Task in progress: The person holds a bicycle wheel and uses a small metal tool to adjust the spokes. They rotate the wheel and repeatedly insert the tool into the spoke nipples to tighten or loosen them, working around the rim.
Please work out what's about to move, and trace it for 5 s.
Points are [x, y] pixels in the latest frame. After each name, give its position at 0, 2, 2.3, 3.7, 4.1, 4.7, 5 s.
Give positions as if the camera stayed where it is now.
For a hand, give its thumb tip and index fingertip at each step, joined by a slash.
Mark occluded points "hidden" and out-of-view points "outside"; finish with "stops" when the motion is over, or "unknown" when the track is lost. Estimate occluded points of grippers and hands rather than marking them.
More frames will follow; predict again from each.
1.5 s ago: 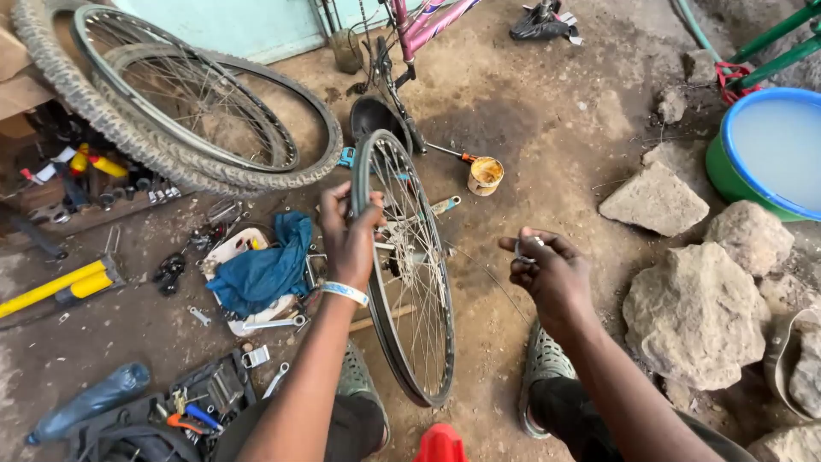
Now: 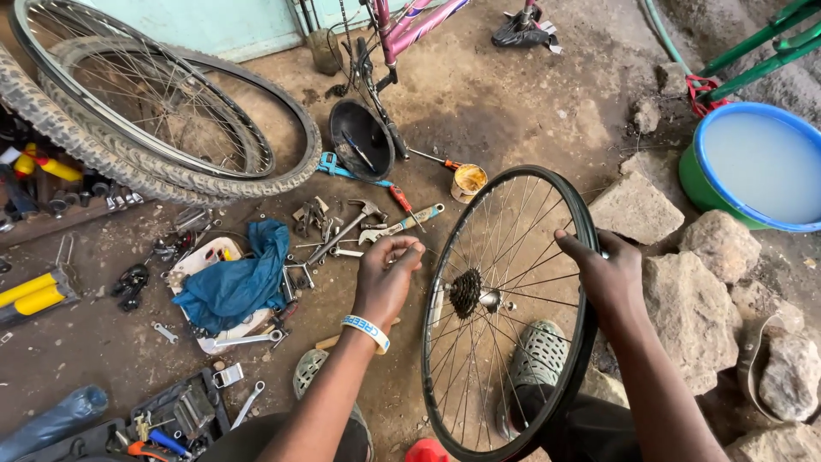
bicycle wheel with sprocket cassette: [503, 308] hidden [279, 85] [197, 98] [193, 119] stops
bicycle wheel with plain hub: [148, 92] [108, 21] [171, 86] hidden [111, 167] [299, 241] [412, 202]
ring-shaped metal spoke wrench: hidden hidden hidden hidden hidden [431, 278] [482, 272]
left hand: [421, 248]/[419, 243] outside [107, 31]/[116, 53] unknown

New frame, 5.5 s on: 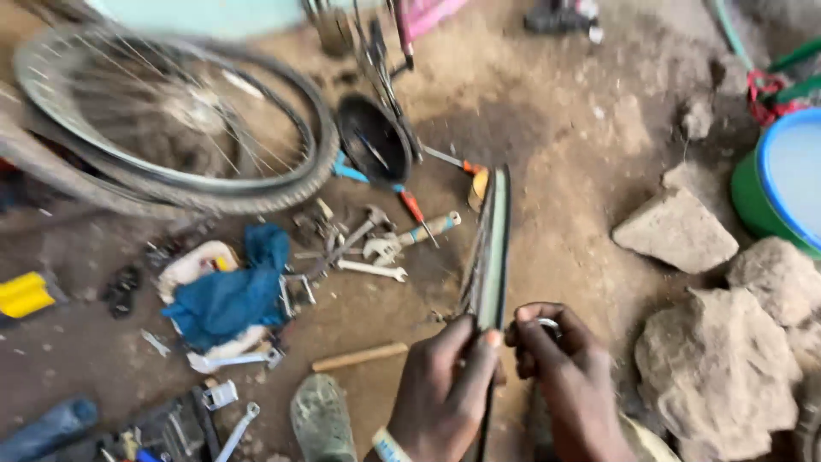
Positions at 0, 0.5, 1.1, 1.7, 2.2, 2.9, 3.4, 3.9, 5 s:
bicycle wheel with plain hub: [488, 295] [488, 408] [410, 337] [411, 318] [409, 314] [436, 313] [454, 313] [462, 328] [491, 329]
ring-shaped metal spoke wrench: [546, 329] [557, 338] [527, 343] [639, 291] [630, 297] [634, 312] [625, 301] [592, 293] [567, 273]
left hand: [492, 335]/[490, 364] [507, 342]/[497, 323] [340, 254]/[364, 249] [315, 237]/[341, 238] [316, 232]/[345, 237] [404, 234]/[402, 244] [417, 240]/[429, 248] [454, 257]/[455, 263] [508, 261]/[492, 222]
right hand: [522, 324]/[520, 318] [549, 333]/[544, 316] [524, 338]/[518, 322] [640, 262]/[630, 256] [640, 262]/[621, 264] [654, 266]/[639, 292] [643, 268]/[623, 281] [600, 275]/[587, 272] [594, 269]/[562, 260]

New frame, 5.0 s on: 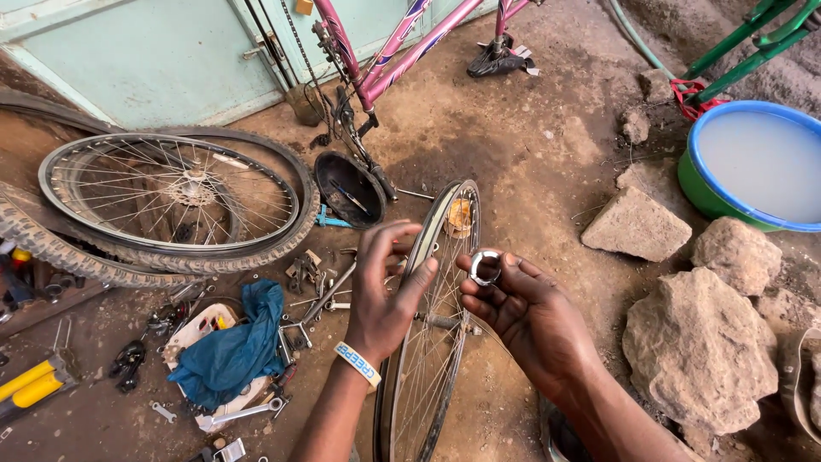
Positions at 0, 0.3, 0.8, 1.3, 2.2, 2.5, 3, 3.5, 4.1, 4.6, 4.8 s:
bicycle wheel with plain hub: [430, 321] [432, 322] [430, 325] [430, 324] [427, 322] [438, 325] [418, 321] [394, 318] [390, 309] stops
ring-shaped metal spoke wrench: [486, 267] [471, 270] [460, 280] [459, 278] [463, 278] [458, 270] [482, 262] [482, 269] [470, 286] [482, 286] [483, 285]
left hand: [431, 263]/[421, 236] [443, 266]/[443, 268] [445, 275]/[445, 276] [443, 276]/[441, 275] [392, 259]/[395, 225] [420, 278]/[437, 239] [391, 266]/[399, 241] [333, 251]/[334, 239] [326, 252]/[320, 233] [311, 262]/[301, 232] [331, 266]/[301, 231]
right hand: [505, 259]/[482, 257] [490, 280]/[472, 262] [481, 281]/[465, 276] [476, 290]/[468, 277] [455, 286]/[457, 285] [457, 281]/[456, 271] [488, 258]/[481, 257] [488, 261]/[480, 263] [482, 277]/[474, 281] [491, 276]/[484, 280] [490, 273]/[484, 278]

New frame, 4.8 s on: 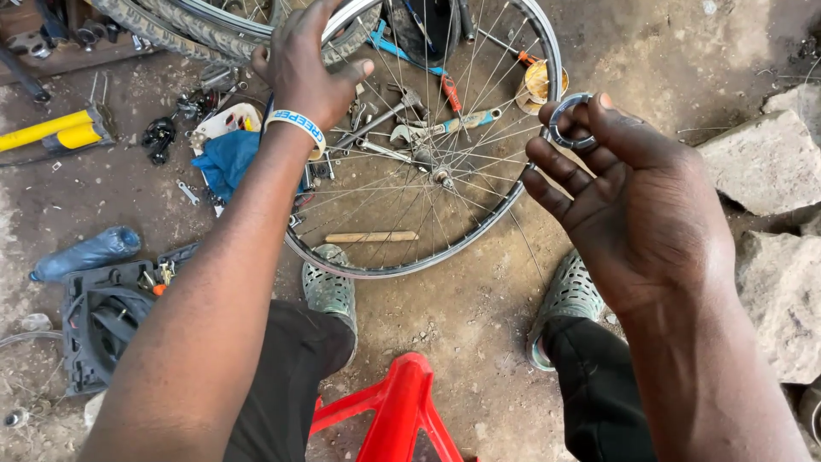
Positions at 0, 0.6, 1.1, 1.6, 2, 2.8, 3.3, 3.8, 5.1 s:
left hand: [371, 68]/outside [401, 70]/[348, 5] [402, 72]/[351, 0] [401, 77]/[355, 5] [406, 79]/outside [404, 80]/[364, 6] [377, 51]/outside [384, 61]/outside [357, 113]/outside

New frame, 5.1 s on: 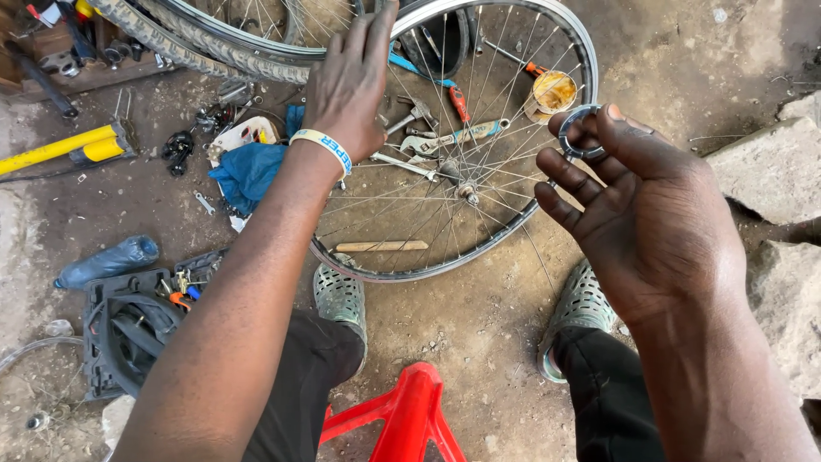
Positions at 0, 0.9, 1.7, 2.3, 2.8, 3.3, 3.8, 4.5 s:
bicycle wheel with plain hub: [449, 149] [441, 152] [458, 149] [474, 158] [478, 149] [473, 156] [469, 181] [484, 179]
ring-shaped metal spoke wrench: [584, 132] [590, 129] [592, 128] [562, 119] [461, 170] [418, 200] [498, 144] [502, 132]
left hand: [367, 126]/[390, 2] [362, 132]/[389, 10] [416, 50]/[437, 20] [462, 88]/[504, 59] [483, 83]/[521, 47] [486, 82]/[517, 30] [501, 102]/[512, 77] [501, 91]/[518, 73]
right hand: [609, 115]/[592, 124] [613, 111]/[597, 119] [614, 110]/[593, 117] [583, 116]/[571, 113] [447, 179]/[448, 174] [408, 212]/[417, 206] [485, 154]/[487, 155] [494, 141]/[508, 126]

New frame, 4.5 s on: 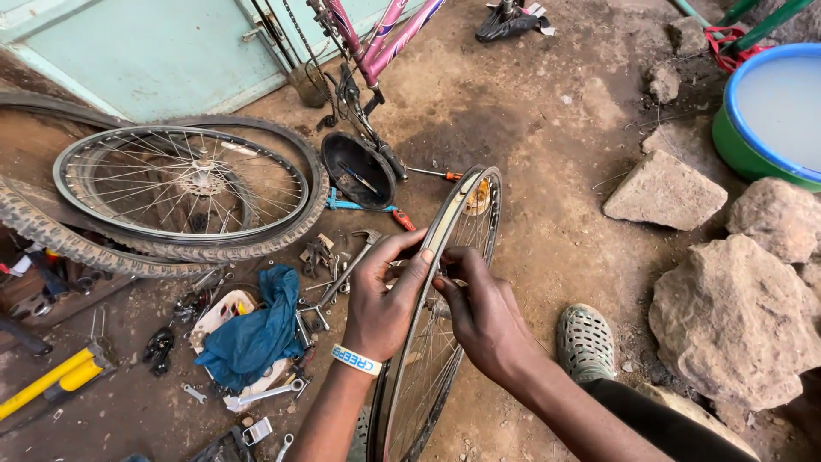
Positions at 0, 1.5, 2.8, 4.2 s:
bicycle wheel with plain hub: [439, 314] [441, 316] [417, 295] [437, 262]
ring-shaped metal spoke wrench: [439, 272] [450, 274] [436, 261] [421, 234]
left hand: [426, 253]/[433, 232] [436, 257]/[440, 231] [400, 228]/[404, 209] [415, 211]/[420, 196]
right hand: [436, 281]/[441, 266] [441, 283]/[454, 274] [453, 266]/[443, 250] [427, 228]/[425, 213]

